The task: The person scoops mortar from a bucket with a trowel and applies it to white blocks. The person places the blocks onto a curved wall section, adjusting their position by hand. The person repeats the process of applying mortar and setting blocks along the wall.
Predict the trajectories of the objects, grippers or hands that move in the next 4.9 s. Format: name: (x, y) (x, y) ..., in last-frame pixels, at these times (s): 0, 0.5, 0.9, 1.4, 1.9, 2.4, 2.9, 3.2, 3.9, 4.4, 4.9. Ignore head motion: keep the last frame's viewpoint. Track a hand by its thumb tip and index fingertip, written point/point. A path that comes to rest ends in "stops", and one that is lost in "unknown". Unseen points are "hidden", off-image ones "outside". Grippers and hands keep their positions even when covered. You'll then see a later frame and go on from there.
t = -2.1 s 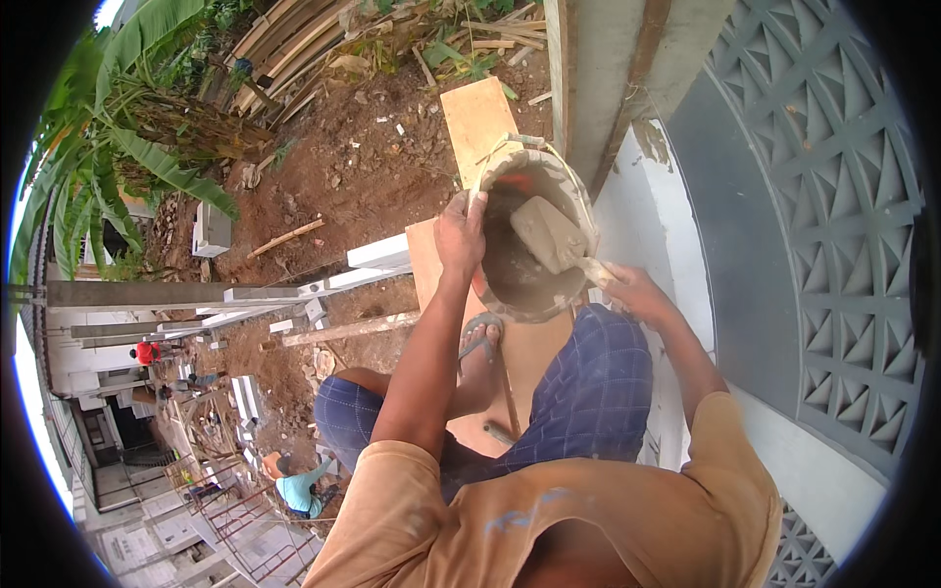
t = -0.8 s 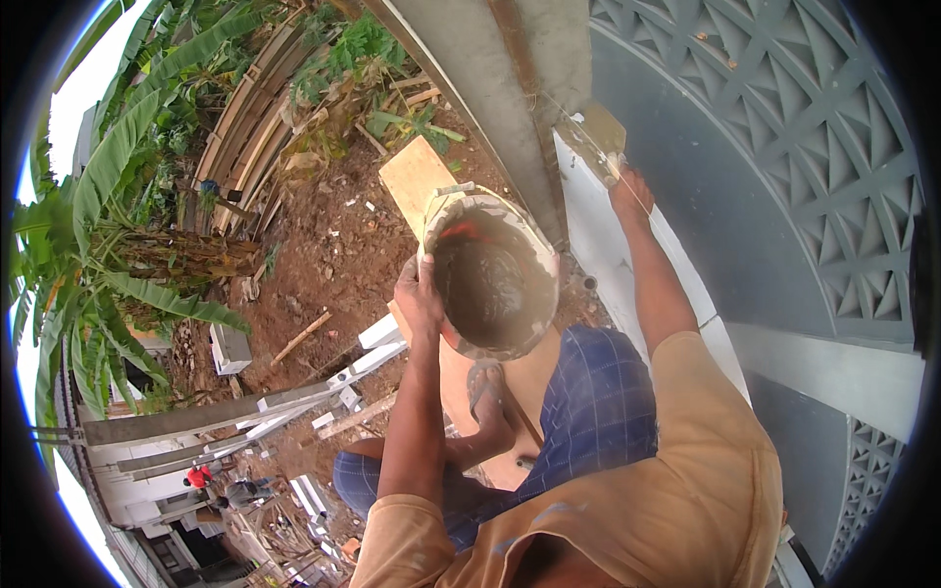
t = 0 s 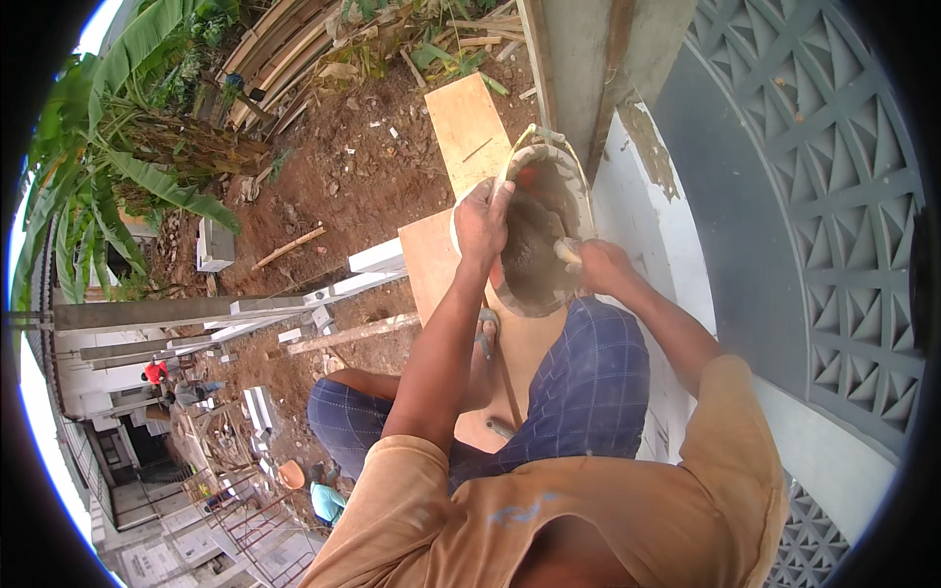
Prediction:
mortar bucket with yellow handle: (535, 223) (522, 226) (522, 223) (518, 224) (520, 229) (522, 233) (520, 239) (522, 235) (500, 250) (498, 258) (494, 274)
mortar trowel with pale handle: (547, 243) (644, 186) (663, 121) (671, 218) (539, 243) (661, 221) (700, 257) (700, 231) (678, 237) (569, 251) (600, 275)
left hand: (508, 183)/(502, 184) (467, 185)/(465, 185) (470, 185)/(470, 185) (465, 188)/(465, 191) (470, 199)/(466, 197) (461, 207)/(459, 202) (459, 205)/(463, 203) (460, 202)/(463, 200) (468, 224)/(460, 214) (508, 234)/(494, 219) (472, 257)/(465, 239)
right hand: (575, 270)/(575, 245) (657, 241)/(661, 224) (654, 153)/(669, 151) (665, 275)/(680, 259) (569, 275)/(566, 253) (668, 281)/(675, 260) (689, 309)/(705, 291) (688, 284)/(705, 265) (673, 298)/(689, 275) (586, 271)/(576, 245) (631, 338)/(635, 310)

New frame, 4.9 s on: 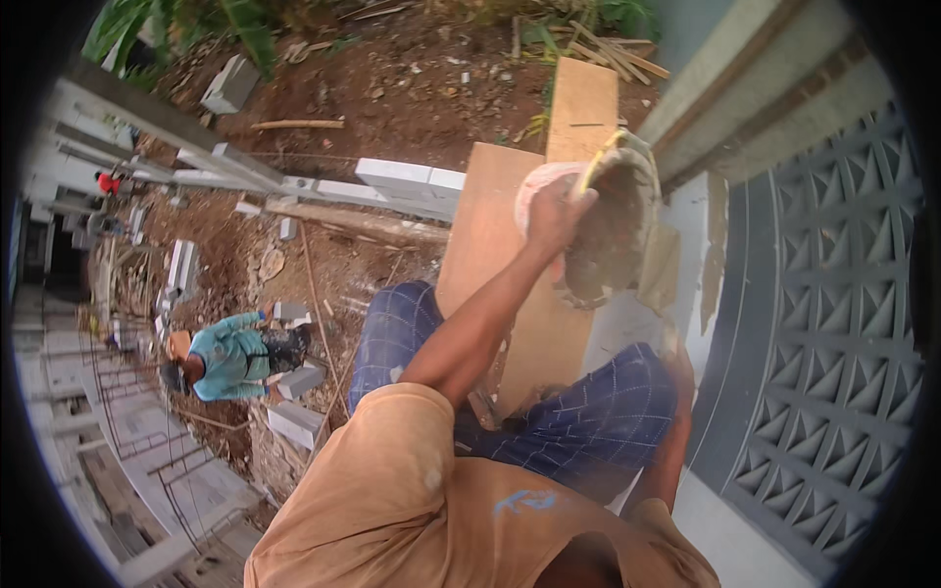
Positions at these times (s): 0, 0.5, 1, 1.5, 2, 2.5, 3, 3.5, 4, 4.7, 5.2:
mortar bucket with yellow handle: (595, 223) (577, 282) (583, 283) (607, 277) (608, 274) (601, 271) (592, 264) (603, 273) (611, 280) (597, 269) (598, 268)
mortar trowel with pale handle: (660, 282) (715, 336) (706, 370) (680, 324) (605, 295) (703, 385) (693, 413) (639, 302) (617, 298) (672, 452) (696, 406)
left hand: (591, 195)/(584, 179) (552, 234)/(547, 219) (559, 241)/(559, 225) (582, 246)/(584, 223) (596, 245)/(594, 226) (573, 220)/(578, 209) (565, 213)/(568, 201) (581, 231)/(582, 219) (594, 244)/(594, 228) (576, 217)/(579, 203) (574, 216)/(578, 203)
right hand: (666, 348)/(669, 329) (687, 378)/(702, 371) (672, 411)/(689, 409) (655, 389)/(669, 378) (607, 350)/(609, 325) (670, 430)/(695, 420) (655, 450)/(668, 449) (635, 388)/(646, 374) (620, 363)/(624, 336) (634, 490)/(651, 486) (657, 447)/(671, 443)

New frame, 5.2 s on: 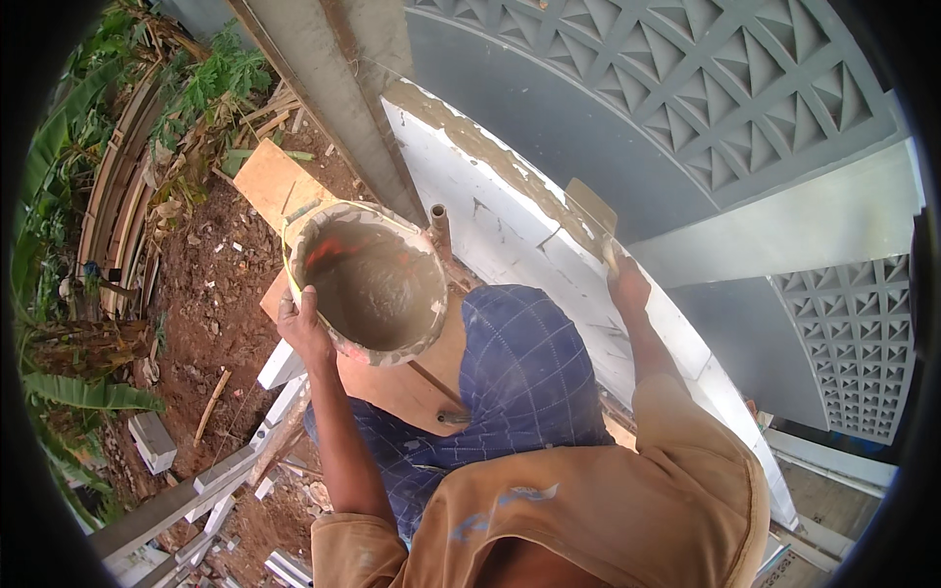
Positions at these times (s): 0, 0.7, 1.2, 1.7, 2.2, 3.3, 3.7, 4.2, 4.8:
mortar trowel with pale handle: (595, 216) (396, 280) (588, 246) (661, 289) (616, 241) (506, 264) (660, 300) (691, 334) (632, 266)
left hand: (309, 287)/(304, 275) (337, 279)/(330, 269) (303, 290)/(298, 278) (295, 289)/(295, 278) (296, 298)/(293, 286) (329, 284)/(327, 273) (315, 282)/(312, 270) (299, 285)/(299, 274) (305, 297)/(303, 284)
right hand: (613, 275)/(619, 259) (441, 301)/(424, 285) (614, 309)/(616, 285) (660, 346)/(672, 322) (630, 300)/(638, 282) (553, 320)/(548, 303) (667, 344)/(678, 328) (685, 372)/(697, 359) (637, 316)/(651, 302)

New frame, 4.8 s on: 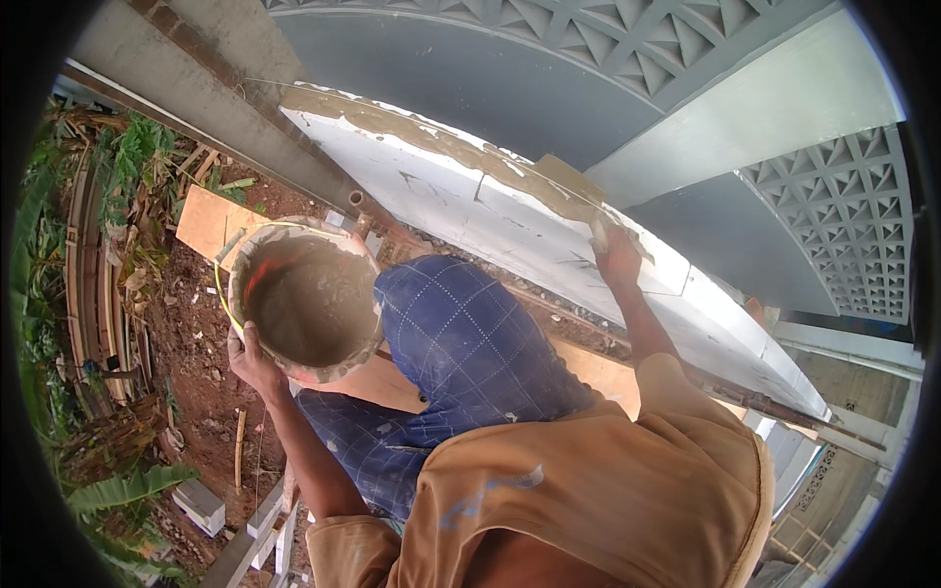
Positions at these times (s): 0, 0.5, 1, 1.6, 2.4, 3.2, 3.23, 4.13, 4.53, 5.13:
mortar bucket with yellow handle: (306, 300) (334, 284) (308, 291) (296, 299) (292, 307) (320, 311) (317, 314) (220, 246) (224, 223) (207, 269)
mortar trowel with pale handle: (575, 193) (363, 281) (483, 232) (688, 279) (665, 255) (364, 231) (344, 249) (204, 256) stops
left hand: (250, 323)/(246, 311) (302, 296)/(288, 283) (266, 309)/(262, 299) (244, 313)/(241, 301) (247, 327)/(243, 322) (294, 372)/(289, 365) (296, 374)/(291, 366) (237, 283)/(239, 287) (234, 260)/(244, 268) (211, 349)/(198, 350)
right hand: (594, 243)/(606, 225) (391, 282)/(389, 274) (533, 269)/(531, 251) (686, 323)/(697, 309) (658, 296)/(673, 285) (421, 250)/(408, 221) (405, 258)/(389, 231) (525, 264)/(514, 250) (514, 243)/(510, 235) (319, 237)/(312, 229)

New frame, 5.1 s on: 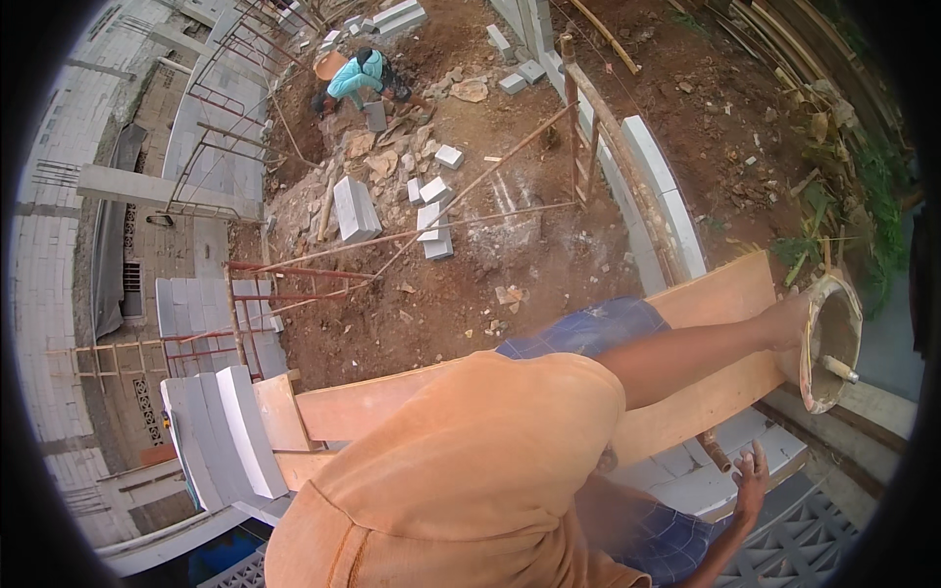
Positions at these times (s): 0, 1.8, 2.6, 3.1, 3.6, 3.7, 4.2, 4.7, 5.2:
left hand: (810, 343)/(815, 299) (537, 130)/(514, 101) (552, 159)/(536, 158) (543, 165)/(499, 157) (538, 159)/(506, 143) (544, 156)/(517, 143) (545, 134)/(528, 122) (561, 161)/(547, 157) (559, 165)/(549, 163)

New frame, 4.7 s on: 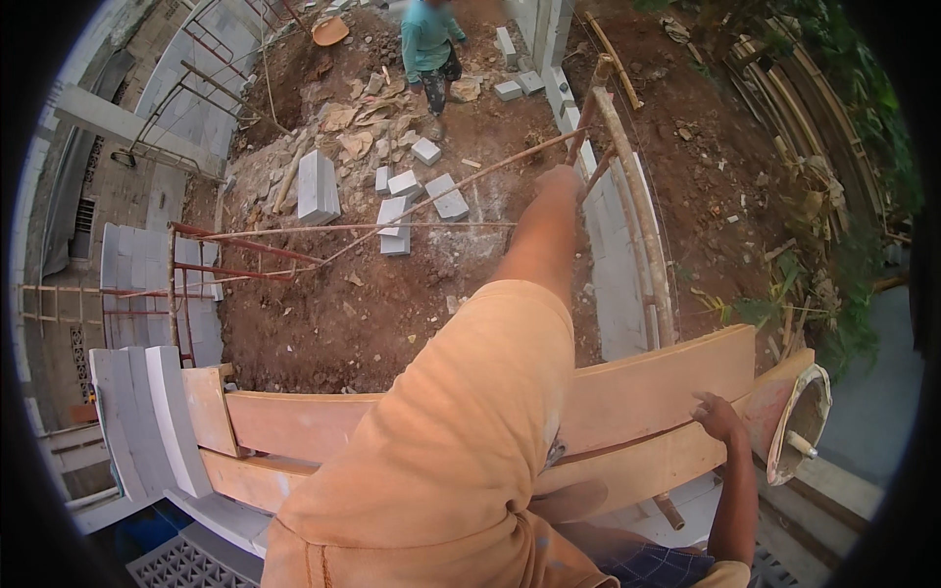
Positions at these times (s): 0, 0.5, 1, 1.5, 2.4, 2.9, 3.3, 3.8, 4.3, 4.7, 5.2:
white cut block: hidden hidden hidden hidden hidden hidden hidden (533, 131) (533, 131) (533, 131) (501, 155)
left hand: (576, 193)/(559, 183) (573, 196)/(560, 190) (577, 205)/(570, 196) (568, 207)/(560, 199) (579, 201)/(561, 192) (537, 179)/(519, 177) (484, 155)/(466, 154) (458, 149)/(440, 154) (383, 137)/(359, 145) (347, 115)/(344, 152) (331, 151)/(343, 167)
right hand: (692, 413)/(696, 394) (703, 401)/(707, 381) (707, 405)/(713, 380) (693, 400)/(697, 376) (690, 393)/(694, 368) (693, 389)/(696, 365) (696, 381)/(699, 353) (697, 381)/(701, 351) (714, 384)/(719, 354) (724, 385)/(729, 355) (699, 376)/(699, 350)

